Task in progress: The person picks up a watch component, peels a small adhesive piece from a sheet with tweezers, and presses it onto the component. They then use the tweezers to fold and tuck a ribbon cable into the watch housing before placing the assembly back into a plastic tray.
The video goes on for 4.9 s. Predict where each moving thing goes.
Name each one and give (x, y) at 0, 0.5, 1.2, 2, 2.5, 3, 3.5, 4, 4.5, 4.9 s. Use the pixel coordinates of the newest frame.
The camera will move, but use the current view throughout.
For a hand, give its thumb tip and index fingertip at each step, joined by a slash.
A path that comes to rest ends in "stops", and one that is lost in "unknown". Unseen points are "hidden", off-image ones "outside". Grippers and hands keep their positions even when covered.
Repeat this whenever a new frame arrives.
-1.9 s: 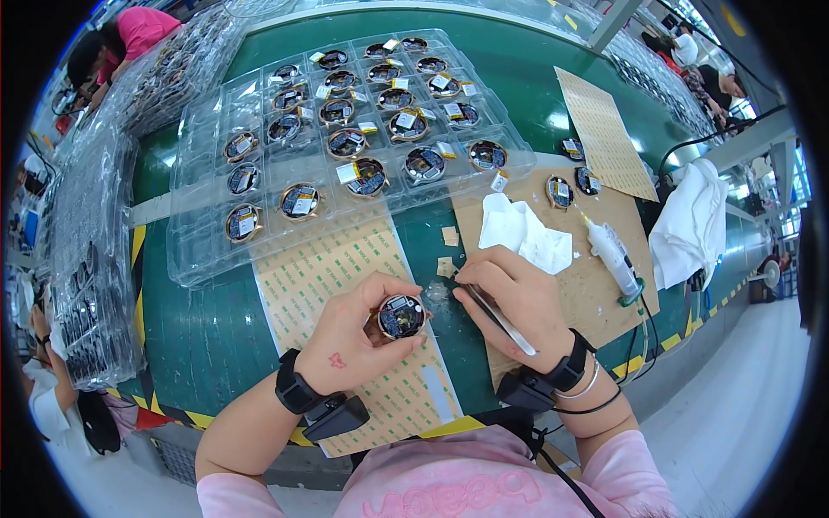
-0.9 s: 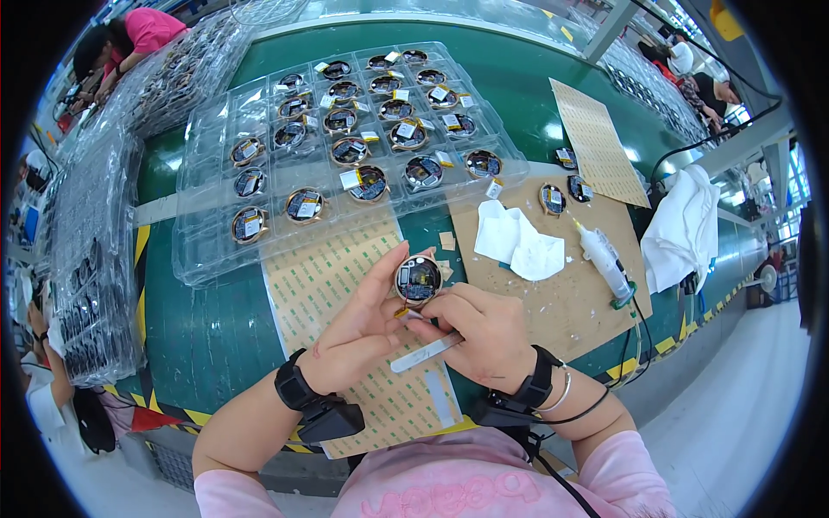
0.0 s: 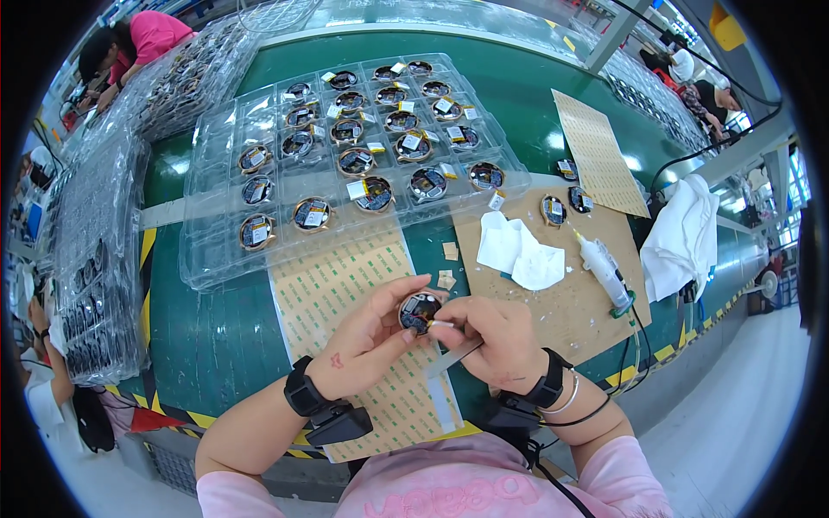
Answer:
metal tweezers: (460, 352) (463, 335) (449, 339) (449, 334) (438, 313) (428, 313) (435, 301) (433, 300) (485, 259) (445, 298)
left hand: (410, 335)/(427, 280) (409, 330)/(429, 293) (412, 332)/(431, 299) (409, 328)/(426, 297) (409, 327)/(424, 286) (404, 323)/(417, 281) (404, 322)/(417, 281) (410, 328)/(418, 282) (410, 322)/(416, 278) (416, 338)/(420, 291)
right hand: (436, 334)/(439, 315) (445, 327)/(451, 316) (435, 332)/(445, 317) (435, 331)/(443, 320) (438, 318)/(438, 308) (439, 318)/(434, 302) (430, 307)/(443, 303) (425, 313)/(434, 299) (467, 290)/(463, 285) (430, 327)/(442, 316)

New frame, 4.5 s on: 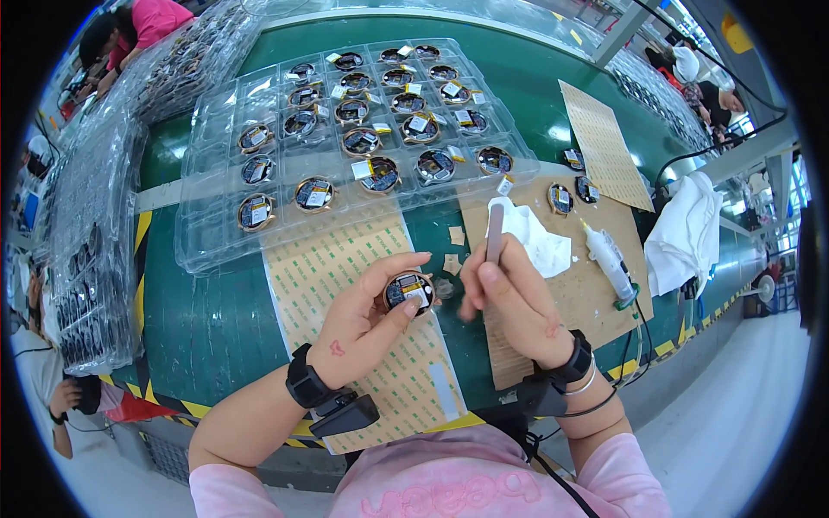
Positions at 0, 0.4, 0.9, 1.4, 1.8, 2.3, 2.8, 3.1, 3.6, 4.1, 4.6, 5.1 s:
round rose-gold watch housing: (408, 293) (419, 306) (419, 314) (418, 314) (422, 323) (422, 326) (399, 314) (396, 313) (414, 345) (413, 343) (420, 330) (422, 322)
metal tweezers: (494, 243) (450, 284) (451, 294) (448, 284) (452, 287) (453, 289) (470, 263) (458, 284) (442, 308) (441, 305) (450, 294) (444, 272)
left hand: (414, 307)/(421, 262) (421, 324)/(425, 275) (427, 332)/(432, 284) (432, 339)/(431, 284) (435, 345)/(442, 292) (436, 349)/(436, 298) (421, 342)/(419, 270) (419, 341)/(404, 277) (437, 362)/(422, 311) (440, 364)/(424, 309) (438, 355)/(443, 304) (448, 346)/(448, 282)
right hand: (474, 275)/(470, 270) (435, 313)/(447, 302) (435, 317)/(439, 302) (429, 316)/(425, 301) (430, 321)/(422, 300) (432, 326)/(426, 307) (450, 302)/(445, 292) (436, 323)/(439, 309) (421, 333)/(411, 317) (419, 340)/(410, 317) (427, 330)/(417, 308) (430, 316)/(423, 301)

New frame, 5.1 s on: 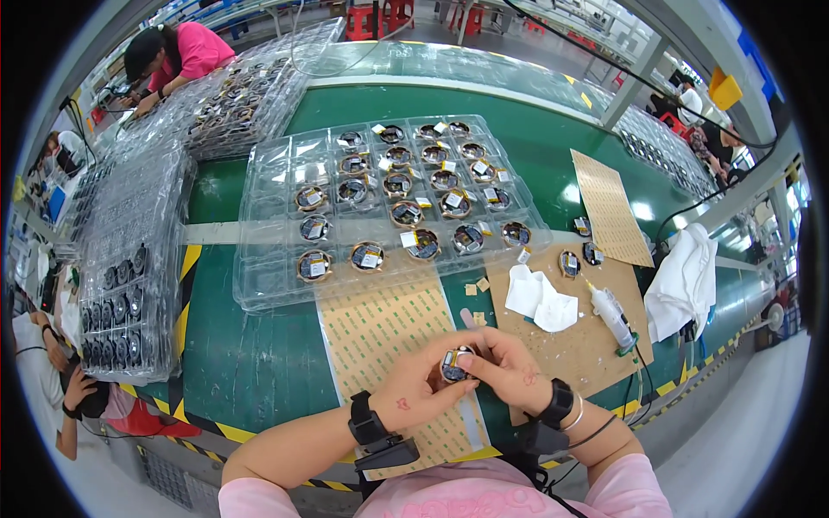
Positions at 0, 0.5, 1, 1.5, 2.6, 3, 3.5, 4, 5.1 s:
round rose-gold watch housing: (456, 365) (381, 208) (363, 220) stops
metal tweezers: (471, 326) (396, 180) (380, 230) (380, 223) (504, 328) (499, 341) (512, 337) stops
black watch module with battery: (592, 254) (592, 254) (592, 254) (592, 254) (592, 254) (592, 254) (586, 254) (587, 224) (582, 218)
left hand: (475, 386)/(477, 334) (463, 365)/(458, 322) (463, 363)/(460, 335) (461, 366)/(459, 349) (426, 339)/(427, 329) (422, 338)/(424, 330) (422, 343)/(424, 332) (421, 345)/(421, 333) (425, 348)/(427, 337)
right hand: (460, 362)/(454, 349) (387, 198)/(391, 193) (384, 260)/(391, 243) (384, 252)/(395, 232) (504, 341)/(506, 327) (525, 329)/(525, 313) (587, 268)/(588, 244) (587, 239)/(592, 218) (583, 231)/(582, 212)

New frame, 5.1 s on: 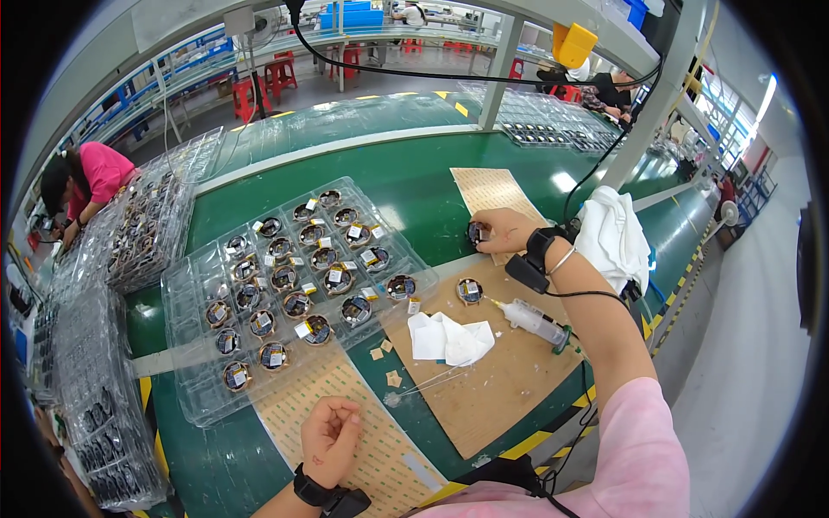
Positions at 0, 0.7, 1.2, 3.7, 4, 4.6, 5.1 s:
metal tweezers: (431, 382) (431, 382) (431, 382) (431, 382) (431, 382) (413, 387) (472, 376)
black watch module with battery: (478, 233) (478, 235) (473, 229) (460, 223) stops
right hand: (483, 245)/(478, 226) (481, 250)/(481, 229) (474, 243)/(475, 225) (460, 236)/(464, 216) (461, 232)/(463, 212) (427, 394)/(425, 380) (456, 386)/(453, 384)

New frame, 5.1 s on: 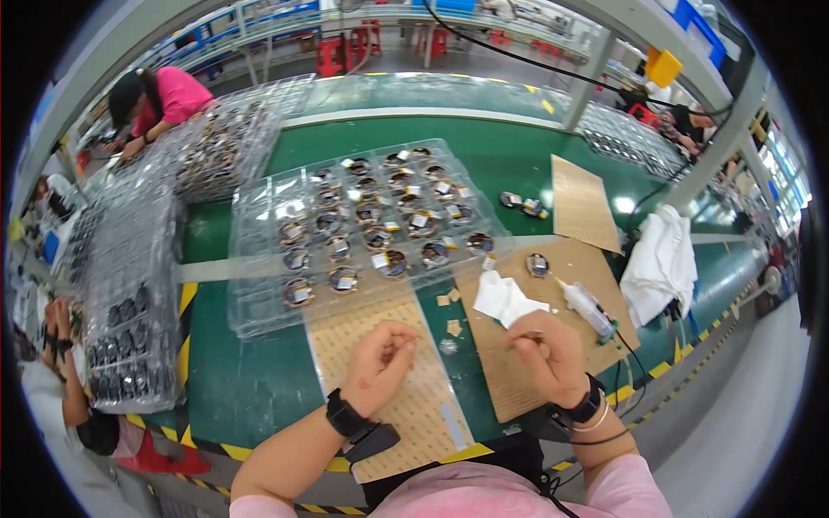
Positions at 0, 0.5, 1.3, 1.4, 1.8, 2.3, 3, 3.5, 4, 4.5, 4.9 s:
metal tweezers: (528, 337) (493, 349) (476, 370) (481, 370) (530, 334) (501, 359) (494, 376) (492, 375) (494, 378) (489, 392) (487, 407)
round rose-gold watch housing: (329, 220) (329, 220) (324, 217) (320, 208) (404, 319) (428, 365) (429, 374) stops
left hand: (407, 346)/(409, 337) (358, 300)/(365, 290) (313, 222)/(307, 220) (314, 218)/(311, 217) (401, 321)/(407, 307) (442, 384)/(440, 345) (442, 391)/(447, 357) stops
right hand: (515, 341)/(513, 339) (478, 367)/(482, 356) (468, 373)/(471, 368) (469, 373)/(473, 368) (509, 341)/(508, 346) (475, 373)/(465, 360) (457, 381)/(456, 360) (456, 380)/(457, 362) (457, 380)/(460, 366) (456, 389)/(456, 372) (457, 393)/(453, 382)

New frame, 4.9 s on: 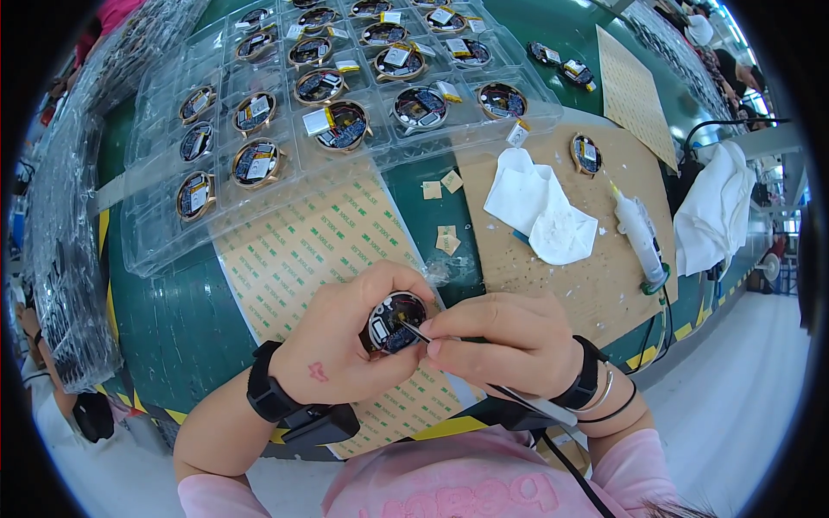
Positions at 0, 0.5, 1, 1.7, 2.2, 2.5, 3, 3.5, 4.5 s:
metal tweezers: (490, 381) (492, 368) (484, 389) (487, 375) (481, 396) (479, 399) (478, 401) (478, 398) (456, 368)
left hand: (415, 350)/(424, 296) (417, 353)/(425, 299) (419, 352)/(426, 299) (419, 355)/(426, 299) (423, 354)/(419, 295) (418, 348)/(421, 293) (416, 347)/(416, 290) (418, 349)/(410, 284) (421, 343)/(428, 295)
right hand: (446, 360)/(442, 349) (443, 358)/(442, 348) (441, 366)/(436, 356) (440, 357)/(442, 350) (436, 357)/(433, 359) (434, 356)/(433, 360) (432, 356)/(430, 356) (433, 355)/(424, 346) (420, 340)/(425, 315)

